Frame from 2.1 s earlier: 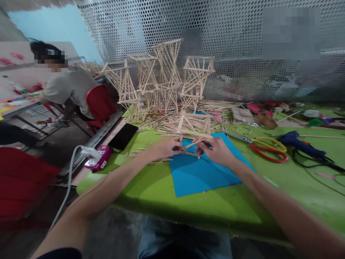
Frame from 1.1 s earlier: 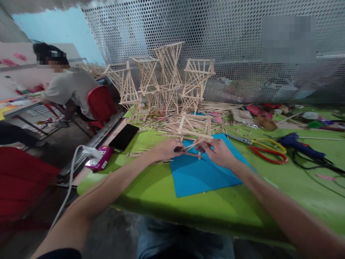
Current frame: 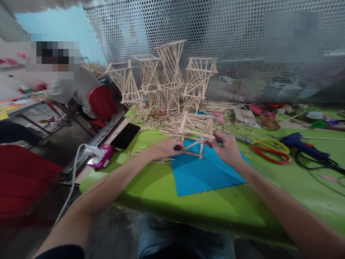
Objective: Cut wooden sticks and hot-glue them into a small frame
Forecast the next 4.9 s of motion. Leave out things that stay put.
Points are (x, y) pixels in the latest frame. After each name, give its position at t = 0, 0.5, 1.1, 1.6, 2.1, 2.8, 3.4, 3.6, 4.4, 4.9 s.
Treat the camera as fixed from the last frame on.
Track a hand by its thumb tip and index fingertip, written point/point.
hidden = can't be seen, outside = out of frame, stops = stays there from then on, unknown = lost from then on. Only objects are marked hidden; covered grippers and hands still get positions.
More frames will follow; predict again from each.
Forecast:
thin wooden stick: (195, 143) (196, 143) (196, 144) (196, 144) (196, 144) (196, 144) (186, 150) (177, 147) hidden hidden
left hand: (184, 153)/(184, 152) (185, 153)/(184, 151) (185, 153)/(184, 152) (184, 153)/(184, 151) (181, 153)/(184, 152) (184, 152)/(184, 152) (177, 151)/(179, 150) (164, 149)/(164, 148) (162, 144)/(160, 146) (186, 148)/(189, 142)
right hand: (208, 138)/(204, 140) (207, 136)/(203, 136) (207, 139)/(204, 141) (208, 140)/(204, 143) (207, 141)/(201, 142) (208, 140)/(208, 144) (193, 151)/(193, 150) (187, 156)/(184, 149) (184, 163)/(182, 160) (199, 155)/(193, 155)

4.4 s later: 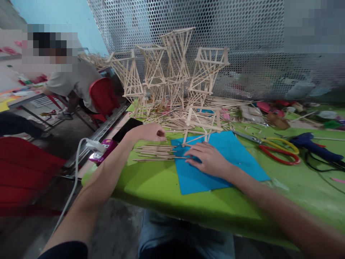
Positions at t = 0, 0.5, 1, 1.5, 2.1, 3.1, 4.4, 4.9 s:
thin wooden stick: hidden (191, 154) (219, 134) (201, 138) stops
left hand: (166, 140)/(163, 142) (190, 145)/(193, 140) (187, 145)/(190, 144) (193, 150)/(189, 147) (196, 152)/(191, 147) (187, 147)/(186, 146) stops
right hand: (188, 161)/(186, 157) (205, 153)/(198, 153) (207, 142)/(204, 142) (196, 140)/(195, 139) (202, 137)/(201, 138) (203, 134)/(200, 136) (205, 136)/(199, 138) (212, 133)/(208, 134)

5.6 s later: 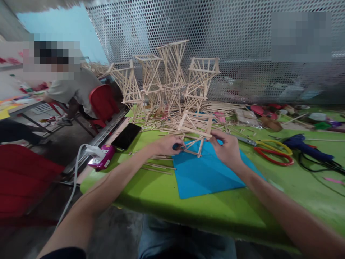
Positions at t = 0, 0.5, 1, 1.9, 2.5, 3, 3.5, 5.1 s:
thin wooden stick: (195, 142) (195, 142) (196, 142) (196, 142) (197, 144) (170, 143) hidden hidden
left hand: (180, 152)/(184, 150) (183, 151)/(185, 150) (185, 151)/(186, 150) (186, 151)/(185, 149) (187, 141)/(187, 138) (161, 142)/(161, 141) (160, 141)/(161, 141) (186, 148)/(184, 144)
right hand: (208, 136)/(204, 135) (209, 136)/(204, 135) (209, 135)/(203, 133) (208, 135)/(206, 133) (210, 136)/(214, 135) (199, 149)/(198, 149) (180, 152)/(177, 152) unknown

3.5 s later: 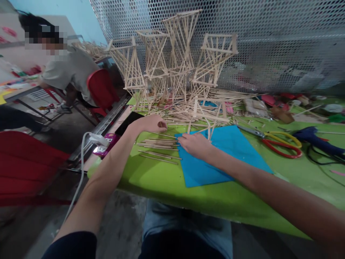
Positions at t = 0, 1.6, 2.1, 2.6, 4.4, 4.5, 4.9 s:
blue hot glue gun: (318, 140) hidden hidden (218, 137) hidden hidden hidden
left hand: (165, 131)/(166, 131) (193, 138)/(190, 134) (191, 141)/(191, 139) stops

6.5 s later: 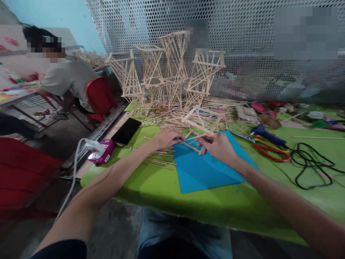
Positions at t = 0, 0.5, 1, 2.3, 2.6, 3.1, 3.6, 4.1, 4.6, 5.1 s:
left hand: (182, 142)/(184, 140) (182, 142)/(183, 141) (182, 142)/(183, 141) (188, 142)/(189, 141) stops

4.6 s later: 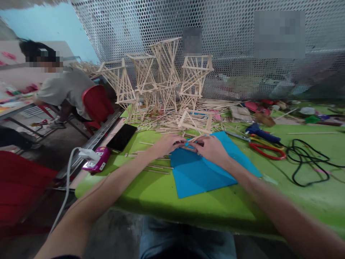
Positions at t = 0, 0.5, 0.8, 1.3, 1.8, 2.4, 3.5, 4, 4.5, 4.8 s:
left hand: (183, 145)/(187, 143) (183, 145)/(186, 143) (183, 145)/(186, 143) (183, 145)/(185, 144) (183, 146)/(185, 144) (184, 146)/(185, 144) (189, 147)/(188, 137) stops
right hand: (190, 143)/(196, 152) (189, 143)/(195, 150) (189, 142)/(193, 150) (190, 142)/(193, 150) (190, 142)/(192, 147) (191, 143)/(194, 148) (191, 143)/(197, 149) (212, 130)/(212, 126) (211, 128)/(205, 123) (211, 129)/(204, 126)

